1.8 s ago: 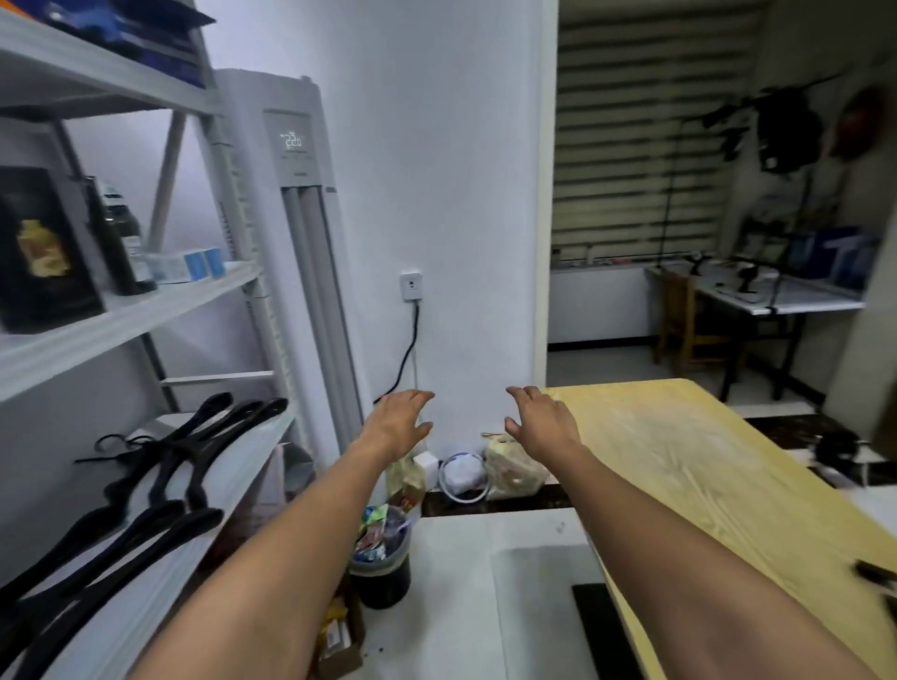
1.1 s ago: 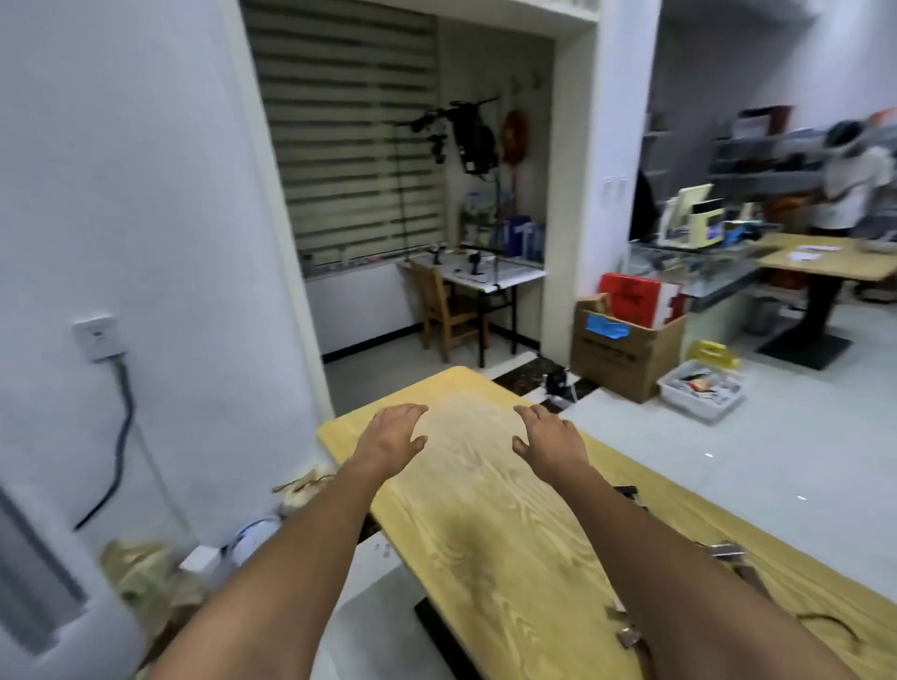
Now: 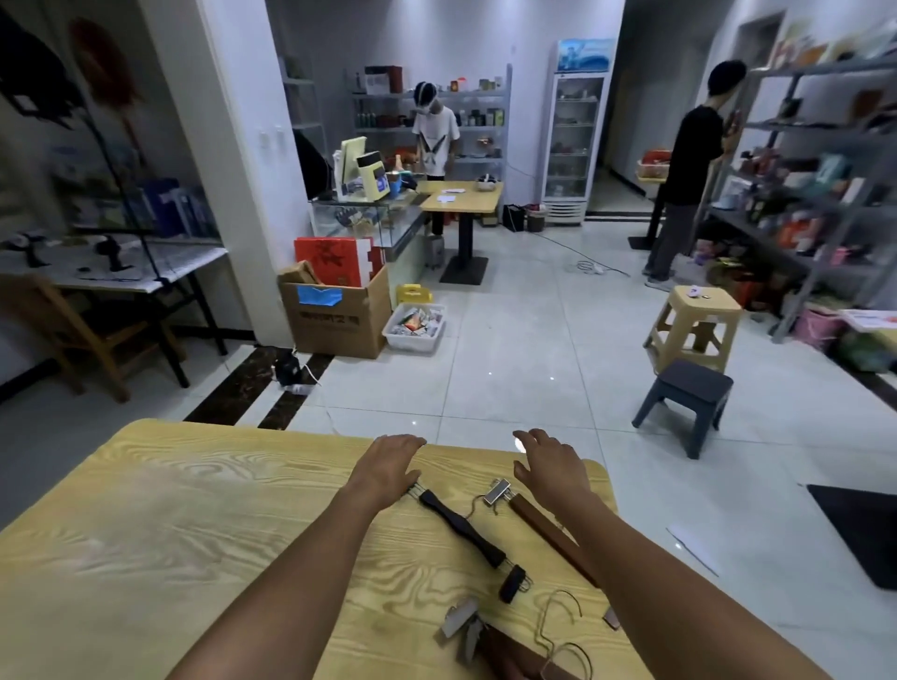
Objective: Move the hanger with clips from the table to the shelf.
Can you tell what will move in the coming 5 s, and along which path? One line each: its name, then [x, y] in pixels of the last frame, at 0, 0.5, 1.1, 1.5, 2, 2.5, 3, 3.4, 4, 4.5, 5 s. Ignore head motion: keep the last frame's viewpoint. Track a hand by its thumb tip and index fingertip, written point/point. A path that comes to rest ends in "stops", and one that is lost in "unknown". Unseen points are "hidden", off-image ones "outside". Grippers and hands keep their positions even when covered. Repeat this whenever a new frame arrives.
black clip hanger: [461, 526] [461, 526] [461, 524] [442, 521] [414, 501] [403, 548] [401, 600] [402, 615] [395, 630] [378, 638] [328, 630]
wooden clip hanger: [505, 663] [505, 663] [505, 663] [505, 663] [505, 663] [505, 663] [505, 663] outside outside [581, 586] [523, 486]
left hand: [419, 463]/[424, 431] [452, 492]/[460, 465] [451, 525]/[459, 507] [427, 514]/[444, 506] [417, 511]/[410, 499] [409, 551]/[401, 540] [407, 601]/[398, 583] [404, 619]/[396, 596] [397, 630]/[390, 606] [383, 632]/[375, 603] [341, 609]/[327, 602]
right hand: [516, 457]/[515, 427] [522, 459]/[519, 434] [521, 480]/[523, 459] [524, 488]/[529, 472] [529, 508]/[520, 477] [547, 594]/[539, 553] outside/[548, 661] outside outside [595, 626]/[616, 600] [544, 525]/[566, 509]

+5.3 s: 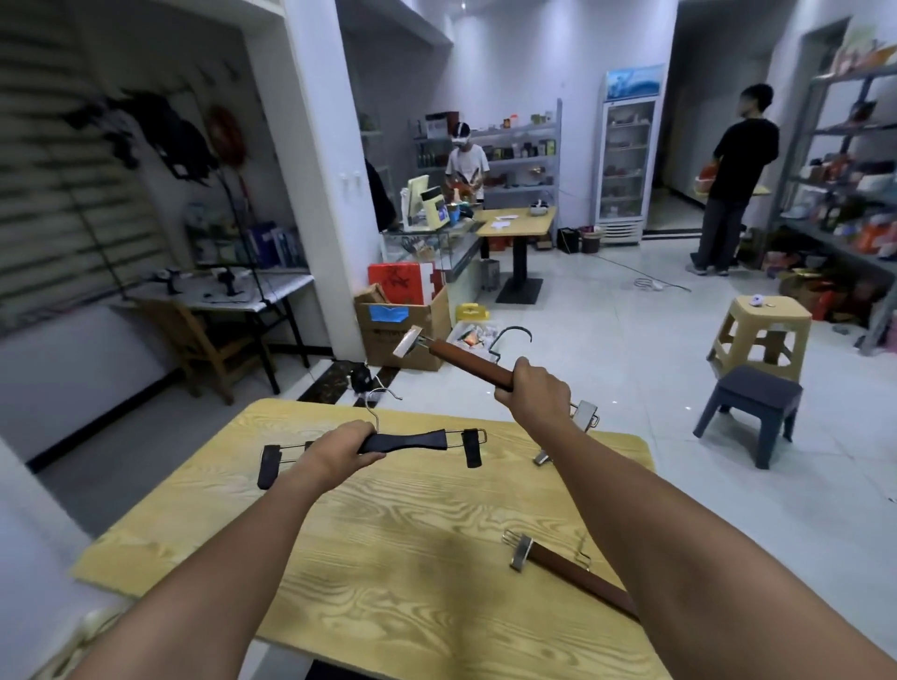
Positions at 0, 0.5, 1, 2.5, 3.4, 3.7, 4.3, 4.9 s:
black clip hanger: [376, 443] [315, 443] [185, 571] hidden hidden hidden hidden hidden
wooden clip hanger: [493, 374] [431, 367] [304, 420] hidden hidden hidden hidden hidden
left hand: [381, 452]/[371, 448] [326, 449]/[313, 446] [199, 573]/[177, 576] unknown
right hand: [505, 386]/[521, 380] [444, 374]/[458, 362] [326, 423]/[336, 408] unknown

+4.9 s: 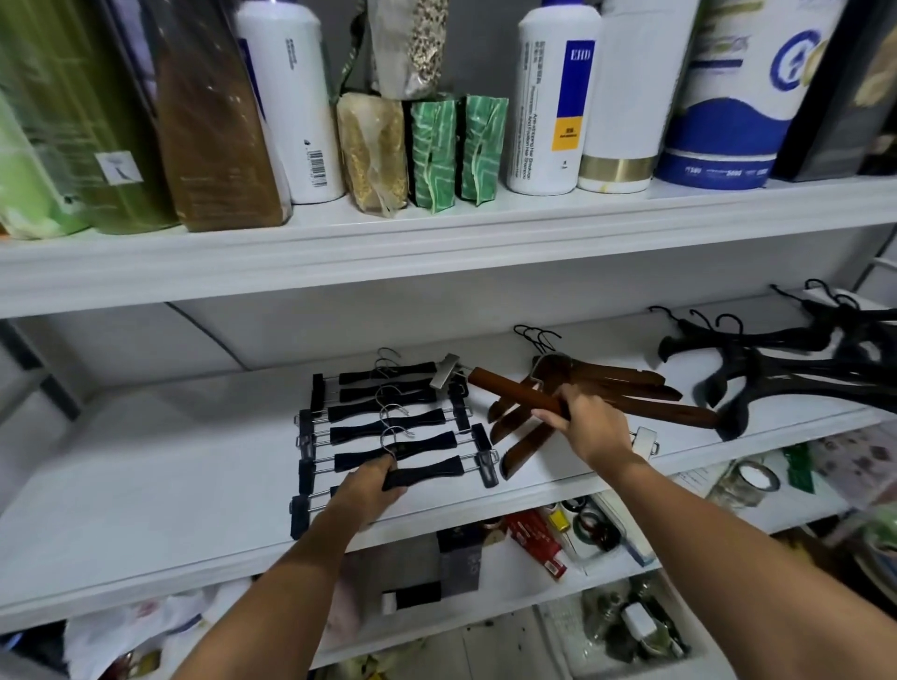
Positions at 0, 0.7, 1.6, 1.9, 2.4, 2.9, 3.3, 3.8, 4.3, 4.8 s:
wooden clip hanger: [533, 398] [476, 409] [302, 386] [246, 408] [159, 439] [135, 462] [145, 471] [135, 474] hidden hidden
left hand: [404, 485]/[395, 475] [332, 474]/[330, 460] [121, 468]/[95, 419] [73, 467]/[46, 416] [56, 455]/[50, 409] [61, 449]/[65, 405] [63, 448]/[68, 406] [138, 423]/[145, 381] [352, 387]/[358, 333] [668, 391]/[677, 322]
right hand: [532, 407]/[558, 399] [477, 413]/[502, 406] [309, 389]/[340, 374] [261, 407]/[290, 385] [190, 441]/[219, 420] [163, 466]/[193, 448] [184, 470]/[199, 450] [230, 428]/[250, 388] [413, 375]/[441, 328] [783, 403]/[849, 348]

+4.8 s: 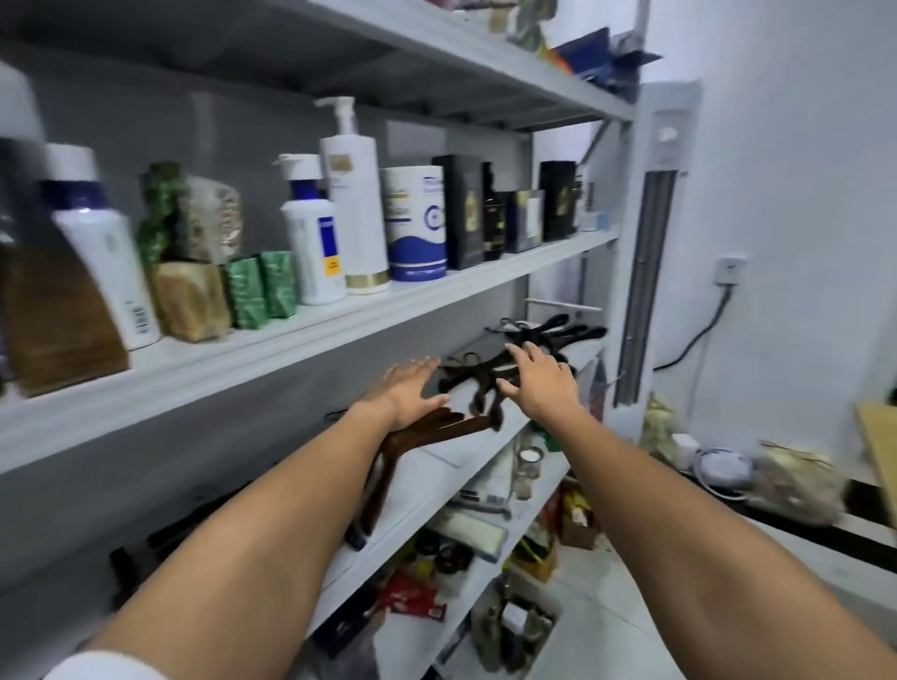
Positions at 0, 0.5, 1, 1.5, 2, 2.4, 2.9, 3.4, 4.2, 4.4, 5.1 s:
left hand: [448, 394]/[437, 355] [633, 370]/[623, 334] [765, 375]/[757, 338] [896, 396]/[895, 357] outside outside outside outside outside outside outside
right hand: [498, 377]/[511, 341] [694, 370]/[713, 336] [860, 389]/[884, 353] outside outside outside outside outside outside outside outside

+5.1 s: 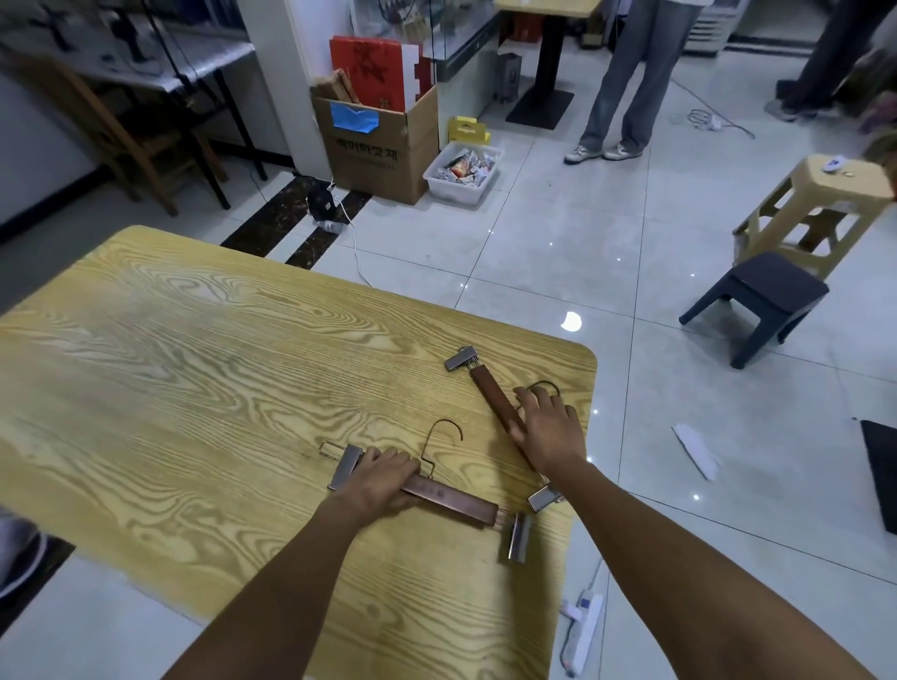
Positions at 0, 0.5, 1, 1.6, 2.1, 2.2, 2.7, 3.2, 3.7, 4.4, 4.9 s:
wooden clip hanger: [430, 491] [366, 457] [354, 465] [328, 473] [213, 543] [171, 574] outside hidden hidden hidden hidden
wooden clip hanger: [507, 415] [507, 414] [504, 423] [491, 428] [414, 411] [385, 417] [137, 494] outside hidden hidden hidden
left hand: [416, 490]/[415, 466] [348, 467]/[350, 445] [338, 469]/[336, 449] [313, 477]/[309, 453] [196, 542]/[188, 521] [152, 573]/[143, 546] outside unknown
right hand: [510, 417]/[519, 387] [508, 442]/[522, 411] [524, 440]/[525, 421] [516, 441]/[514, 424] [430, 434]/[446, 411] [400, 438]/[420, 413] [109, 542]/[180, 485] outside unknown

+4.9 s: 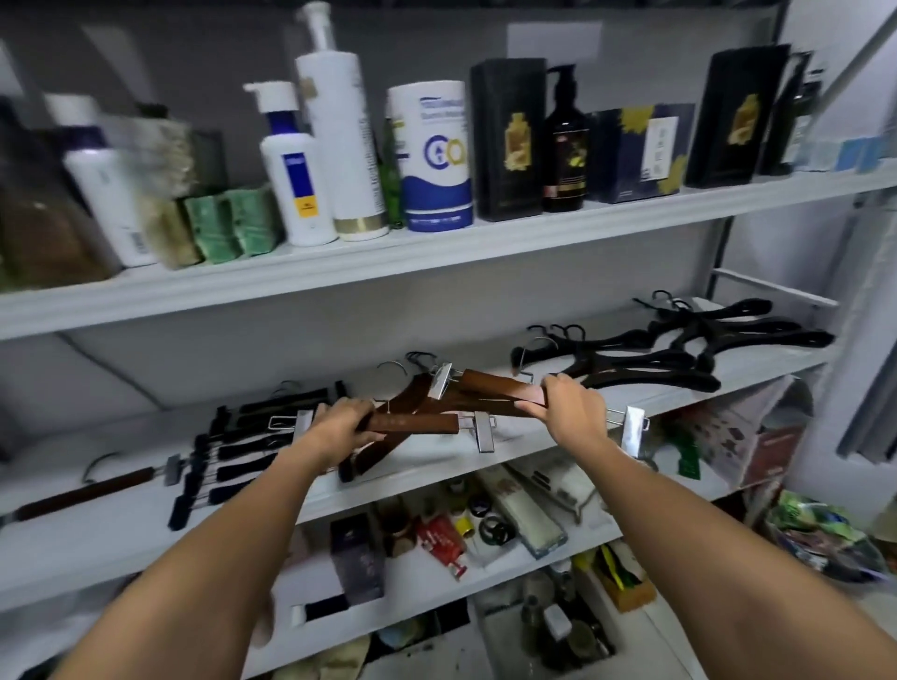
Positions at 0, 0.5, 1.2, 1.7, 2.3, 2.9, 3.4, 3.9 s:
wooden clip hanger: [394, 422] [215, 470] [49, 523] [46, 502] [63, 515] [61, 508] [53, 508] [53, 508]
wooden clip hanger: [527, 393] [358, 420] [218, 434] [181, 411] [178, 417] [164, 435] [153, 447] [57, 513]
left hand: [383, 431]/[374, 418] [202, 483]/[194, 467] [45, 535]/[33, 527] [34, 512]/[30, 501] [44, 529]/[55, 512] [54, 515]/[60, 499] [30, 499]/[35, 483] outside
right hand: [516, 399]/[547, 394] [346, 429]/[381, 413] [206, 444]/[247, 429] [169, 417]/[205, 407] [166, 424]/[201, 413] [150, 441]/[190, 431] [140, 454]/[179, 440] [39, 527]/[88, 500]

